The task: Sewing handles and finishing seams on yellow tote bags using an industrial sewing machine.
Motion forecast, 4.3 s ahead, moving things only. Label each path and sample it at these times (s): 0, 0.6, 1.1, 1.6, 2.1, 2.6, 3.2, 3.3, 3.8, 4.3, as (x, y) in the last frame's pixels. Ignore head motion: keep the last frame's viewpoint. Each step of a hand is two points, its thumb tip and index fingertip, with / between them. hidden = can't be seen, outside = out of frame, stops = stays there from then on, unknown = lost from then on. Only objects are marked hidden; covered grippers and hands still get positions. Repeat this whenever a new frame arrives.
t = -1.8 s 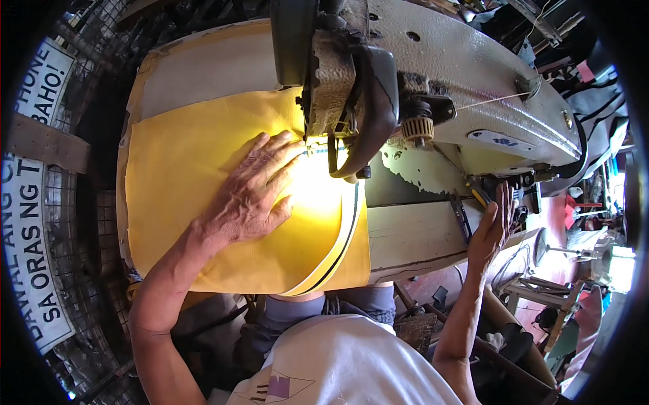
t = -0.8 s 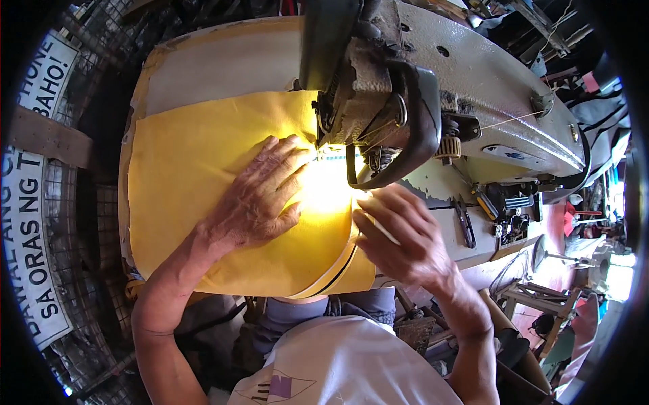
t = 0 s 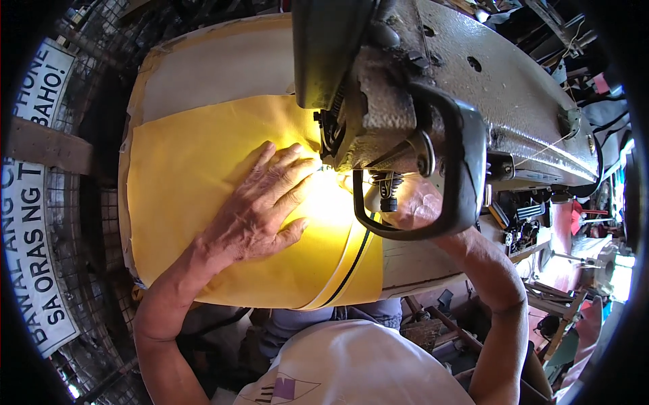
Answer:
yellow fabric tote bag panel: (243, 200) (241, 197) (241, 196) (241, 197) (242, 203) (251, 212) (364, 242) (359, 231) (354, 222) (352, 218)
yellow handle strap with black stripe: (357, 243) (356, 235) (356, 233) (354, 231) (354, 231) (346, 235) (472, 210) (467, 207) (460, 210) (456, 208)
black sewing machine handwheel: (595, 167) (595, 167) (595, 167) (595, 157) (595, 164) (596, 180) (596, 180) (596, 180) (596, 180) (594, 150)
left hand: (300, 222)/(313, 183) (299, 205)/(313, 167) (295, 199)/(314, 162) (293, 197)/(313, 161) (296, 193)/(313, 151) (299, 190)/(311, 144) (342, 208)/(307, 168) (340, 215)/(309, 171) (340, 218)/(310, 172) (340, 209)/(314, 158)
right hand: (387, 211)/(374, 201) (384, 192)/(371, 183) (610, 141)/(609, 118) (595, 136)/(590, 125) (576, 189)/(580, 184) (345, 314)/(334, 281) (476, 223)/(495, 191) (468, 218)/(487, 187) (471, 221)/(487, 199) (592, 110)/(592, 100)

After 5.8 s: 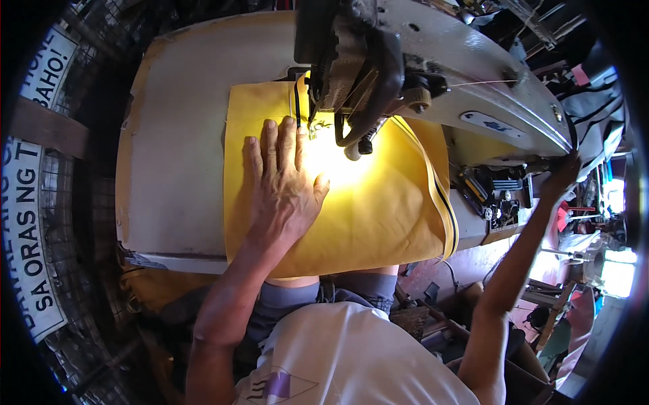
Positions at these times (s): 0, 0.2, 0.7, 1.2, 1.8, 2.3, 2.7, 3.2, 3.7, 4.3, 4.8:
yellow fabric tote bag panel: (337, 187) (341, 187) (345, 196) (331, 196) (354, 158) (347, 155) (350, 148) (348, 147) (343, 151) (344, 152) (344, 140)
yellow handle strap with black stripe: (433, 177) (436, 184) (429, 188) (273, 94) (256, 90) (260, 77) (256, 76) (254, 70) (255, 69) (252, 73) (253, 114)
left hand: (324, 175)/(300, 128) (325, 172)/(301, 125) (282, 141)/(300, 121) (312, 168)/(303, 130) (325, 190)/(307, 147) (318, 192)/(306, 142) (311, 181)/(304, 131) (308, 167)/(304, 118) (307, 169)/(302, 123) (309, 163)/(304, 115) (295, 80)/(308, 60)
right hand: (571, 155)/(567, 149) (551, 184)/(551, 174) (418, 252)/(428, 250) (422, 191)/(417, 171) (419, 130)/(421, 106) (518, 197)/(526, 173) (560, 91)/(559, 85) (558, 98)/(553, 95) (582, 154)/(585, 140) (570, 139)/(572, 129) (452, 193)/(464, 178)

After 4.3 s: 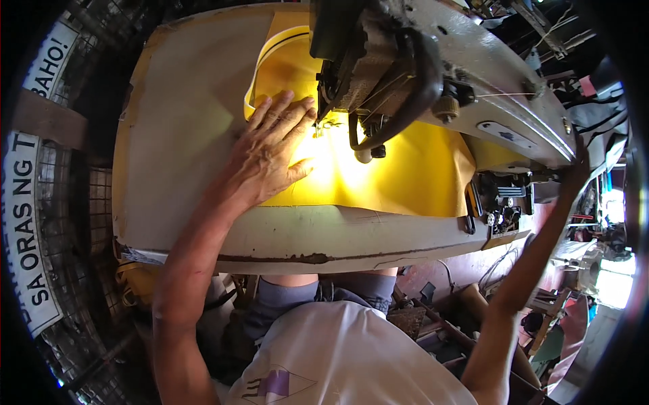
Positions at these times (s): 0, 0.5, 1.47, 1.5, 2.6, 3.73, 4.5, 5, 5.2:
yellow fabric tote bag panel: (350, 152) (350, 139) (254, 114) (255, 114) (253, 90) (253, 96) (239, 187) (242, 183) (239, 173)
yellow handle strap with black stripe: (257, 66) (252, 112) (176, 187) (176, 186) (181, 168) (184, 168) (331, 249) (336, 237) (338, 233)
left hand: (313, 161)/(310, 112) (301, 75)/(316, 54) (298, 174)/(309, 150) (297, 176)/(309, 153) (296, 154)/(310, 117) (297, 156)/(309, 112) (306, 182)/(301, 140) (304, 185)/(305, 149) (303, 187)/(304, 149)
right hand: (575, 150)/(577, 139) (456, 198)/(469, 183) (349, 164)/(347, 149) (349, 164)/(348, 149) (570, 163)/(569, 148) (580, 158)/(582, 151) (364, 223)/(368, 197) (334, 191)/(335, 158) (334, 193)/(336, 158)

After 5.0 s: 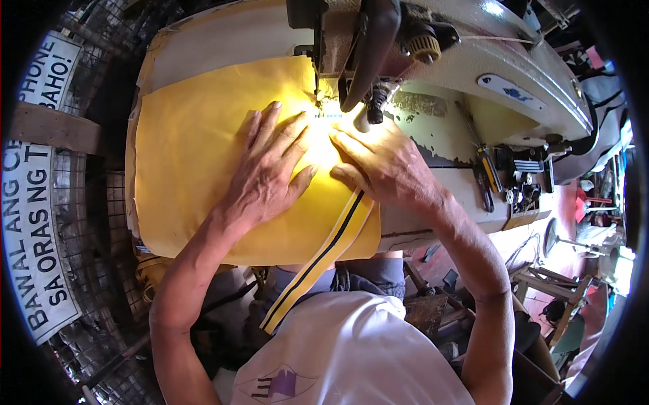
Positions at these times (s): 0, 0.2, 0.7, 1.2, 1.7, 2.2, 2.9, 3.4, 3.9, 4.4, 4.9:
yellow fabric tote bag panel: (248, 167) (245, 160) (244, 158) (246, 155) (252, 158) (248, 159) (250, 155) (254, 137) (245, 103) (234, 113) (234, 113)
yellow handle strap with black stripe: (347, 218) (350, 215) (348, 199) (345, 196) (341, 202) (344, 206) (337, 215) (333, 200) (320, 194) (310, 183) (377, 141)
left hand: (311, 166)/(309, 130) (311, 168)/(308, 130) (308, 157)/(308, 114) (305, 152)/(308, 107) (304, 150)/(309, 109) (306, 153)/(308, 112) (304, 137)/(313, 103) (304, 90)/(307, 66) (300, 66)/(313, 43) (319, 158)/(297, 123) (291, 201)/(290, 186)
right hand: (341, 170)/(341, 136) (342, 172)/(341, 137) (448, 173)/(456, 139) (515, 189)/(529, 168) (510, 185)/(513, 170) (580, 147)/(590, 130) (596, 153)/(600, 143) (580, 95)/(577, 82) (423, 201)/(409, 173) (363, 165)/(348, 143) (417, 120)/(419, 100)

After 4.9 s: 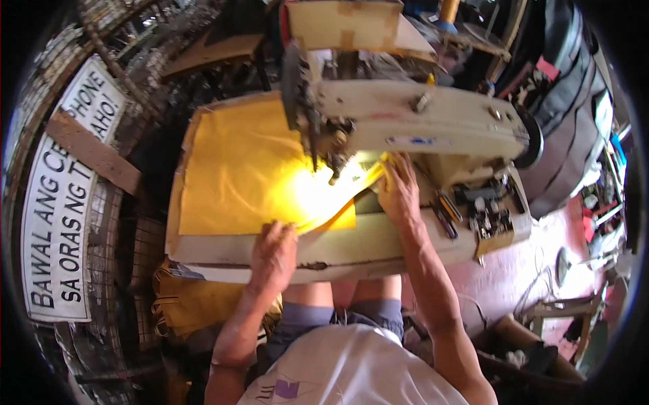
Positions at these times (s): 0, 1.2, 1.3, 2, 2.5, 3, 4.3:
yellow handle strap with black stripe: (350, 194) (342, 206) (352, 198) (368, 170) (377, 171) (375, 176) (363, 177)
left hand: (295, 240)/(295, 229) (274, 251)/(276, 253) (289, 232)/(289, 227) (316, 213)/(323, 205) (323, 205)/(327, 195) (318, 213)/(325, 202) (321, 213)/(322, 203)
right hand: (385, 180)/(383, 164) (383, 171)/(382, 160) (392, 162)/(389, 147) (345, 200)/(341, 198) (348, 201)/(351, 184) (343, 206)/(346, 188) (337, 218)/(351, 203)

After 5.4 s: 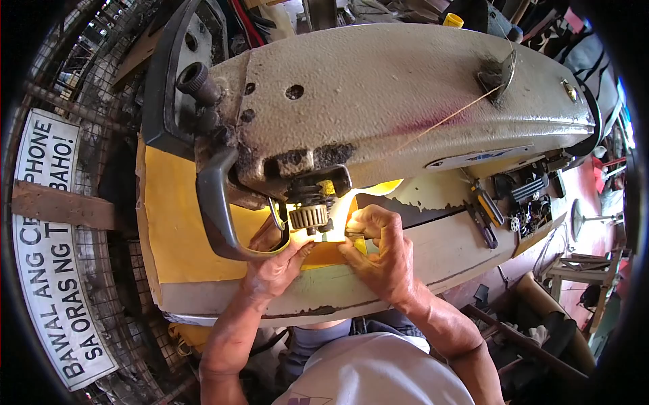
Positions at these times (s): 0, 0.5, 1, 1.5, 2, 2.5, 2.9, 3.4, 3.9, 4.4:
yellow handle strap with black stripe: (360, 194) (357, 201) (358, 203) (366, 208) (383, 207) (384, 195) (379, 199) (389, 221) (399, 225) (407, 185)
left hand: (312, 243)/(317, 232) (309, 245)/(308, 236) (310, 247)/(308, 238) (313, 255)/(298, 225) (312, 256)/(285, 217) (315, 245)/(312, 224) (321, 258)/(309, 259) (319, 288)/(331, 275) (335, 277)/(340, 274) (303, 227)/(296, 231)
right hand: (341, 245)/(363, 211) (337, 250)/(359, 217) (337, 249)/(360, 217) (337, 253)/(359, 221) (339, 255)/(358, 220) (335, 250)/(355, 204) (334, 262)/(354, 212) (337, 292)/(359, 237) (344, 276)/(347, 267) (323, 209)/(318, 201)

